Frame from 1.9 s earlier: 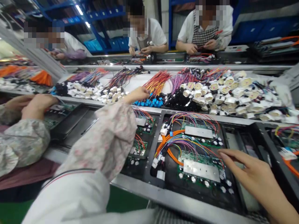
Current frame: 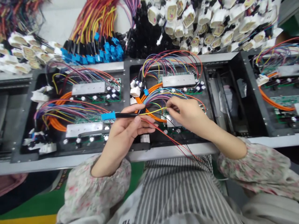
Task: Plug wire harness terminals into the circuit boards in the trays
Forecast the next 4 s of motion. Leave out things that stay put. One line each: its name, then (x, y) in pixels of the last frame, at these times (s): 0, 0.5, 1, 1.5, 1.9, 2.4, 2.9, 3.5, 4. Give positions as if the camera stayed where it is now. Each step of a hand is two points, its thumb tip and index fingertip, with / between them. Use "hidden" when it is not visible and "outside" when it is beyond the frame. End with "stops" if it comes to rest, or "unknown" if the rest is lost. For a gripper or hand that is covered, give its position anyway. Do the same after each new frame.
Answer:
wire harness with blue connector: (136, 115) (136, 114) (136, 111) (145, 106) (151, 105) stops
left hand: (145, 116)/(144, 107) (145, 113)/(146, 106) (145, 111)/(146, 103) (156, 109)/(149, 101) (160, 108)/(151, 99) (165, 105)/(155, 97) (157, 102)/(153, 96) (154, 101)/(151, 96) (153, 100)/(150, 96)
right hand: (169, 108)/(166, 110) (169, 107)/(166, 109) (165, 110)/(165, 110) (179, 120)/(182, 118) (213, 104)/(217, 111) (213, 108)/(214, 110) (216, 116)/(216, 120) (213, 111)/(217, 114) (214, 111)/(216, 113)

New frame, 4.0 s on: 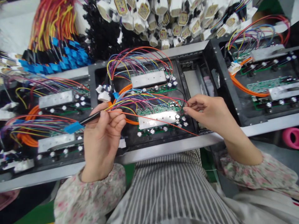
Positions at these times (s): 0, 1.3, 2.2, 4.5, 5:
wire harness with blue connector: (104, 111) (116, 110) (109, 120) (60, 123) (60, 123)
black tray with two circuit boards: (141, 104) (141, 104) (143, 105) hidden (92, 112)
black tray with two circuit boards: (264, 75) (264, 75) (264, 75) (205, 88) (186, 95)
left hand: (108, 107)/(107, 103) (104, 124)/(116, 111) (128, 145)/(121, 127) unknown
right hand: (184, 108)/(187, 111) (188, 101)/(190, 103) (175, 104)/(169, 79) (178, 122)/(179, 117) (221, 28)/(219, 27)

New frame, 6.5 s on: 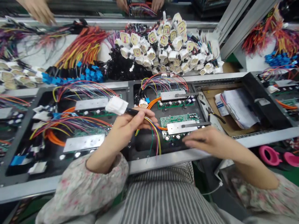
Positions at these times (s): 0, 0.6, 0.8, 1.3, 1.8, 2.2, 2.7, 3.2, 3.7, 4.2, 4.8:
wire harness with single white connector: (139, 114) (135, 107) (134, 107) (135, 109) (136, 109) (135, 107) (135, 107) (133, 106) stops
left hand: (148, 110)/(152, 115) (140, 104)/(141, 100) (138, 103)/(139, 100) (137, 106)/(140, 100) (138, 107)/(140, 101) (138, 105)/(140, 101) (138, 105)/(140, 101) (135, 105)/(137, 101) (135, 105)/(137, 102) stops
right hand: (186, 136)/(183, 139) (182, 108)/(176, 107) (164, 126)/(166, 129) (174, 113)/(175, 114) (170, 115)/(175, 118) (164, 119)/(165, 121) (161, 121)/(165, 123) (164, 118)/(165, 120) (161, 121)/(164, 122) (164, 118)/(165, 120) (161, 123)/(163, 125)

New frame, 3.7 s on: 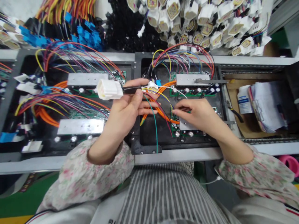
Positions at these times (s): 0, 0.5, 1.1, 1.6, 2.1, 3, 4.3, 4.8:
wire harness with single white connector: (140, 90) (138, 90) (139, 91) (140, 92) (143, 95) (150, 101) stops
left hand: (144, 87)/(147, 84) (145, 87)/(147, 83) (144, 88)/(148, 86) (147, 91)/(149, 88) (144, 99)/(147, 95) (148, 112)/(152, 104) (150, 121)/(163, 112) (150, 122)/(163, 112)
right hand: (173, 112)/(176, 114) (177, 109)/(178, 111) (173, 115)/(175, 117) (174, 112)/(176, 114) (173, 117)/(175, 121) (175, 109)/(177, 113) outside outside

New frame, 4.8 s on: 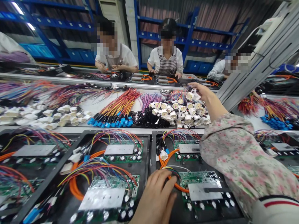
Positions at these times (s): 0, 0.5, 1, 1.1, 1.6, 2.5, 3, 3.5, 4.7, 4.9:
multicolor wire harness with several white connectors: (194, 95) (193, 84) (181, 188) (171, 175) (172, 173) (167, 166) stops
left hand: (167, 191)/(178, 180) (169, 186)/(177, 177) (196, 187)/(195, 182) (190, 178)/(188, 179) (188, 180)/(186, 174) (177, 170)/(176, 162) (175, 169)/(175, 162) (177, 168)/(175, 163) (177, 167)/(176, 167) (176, 168)/(176, 166)
right hand: (190, 90)/(186, 89) (195, 84)/(194, 83) (199, 205)/(194, 208) (202, 210)/(193, 202) (204, 182)/(207, 188) (191, 173)/(192, 176) (190, 177)/(189, 178) (187, 173)/(185, 175) (189, 170)/(190, 172) (188, 172)/(189, 174)

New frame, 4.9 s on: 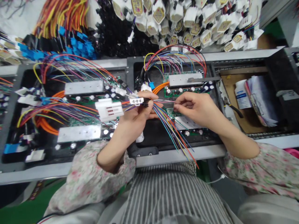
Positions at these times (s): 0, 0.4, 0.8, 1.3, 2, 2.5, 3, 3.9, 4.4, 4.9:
left hand: (155, 101)/(156, 100) (155, 100)/(155, 100) (156, 105)/(154, 104) (157, 104)/(154, 96) (159, 102)/(156, 96) (165, 98)/(162, 91) (166, 99)/(165, 96) (168, 99)/(167, 99) (167, 98)/(164, 94) (166, 96)/(163, 93)
right hand: (174, 107)/(176, 108) (177, 104)/(177, 107) (181, 106)/(181, 110) (180, 107)/(178, 109) (198, 119)/(194, 120) (205, 108)/(206, 109) (204, 117)/(205, 117) (208, 113)/(212, 116) (196, 105)/(195, 109) (190, 110)/(194, 112)

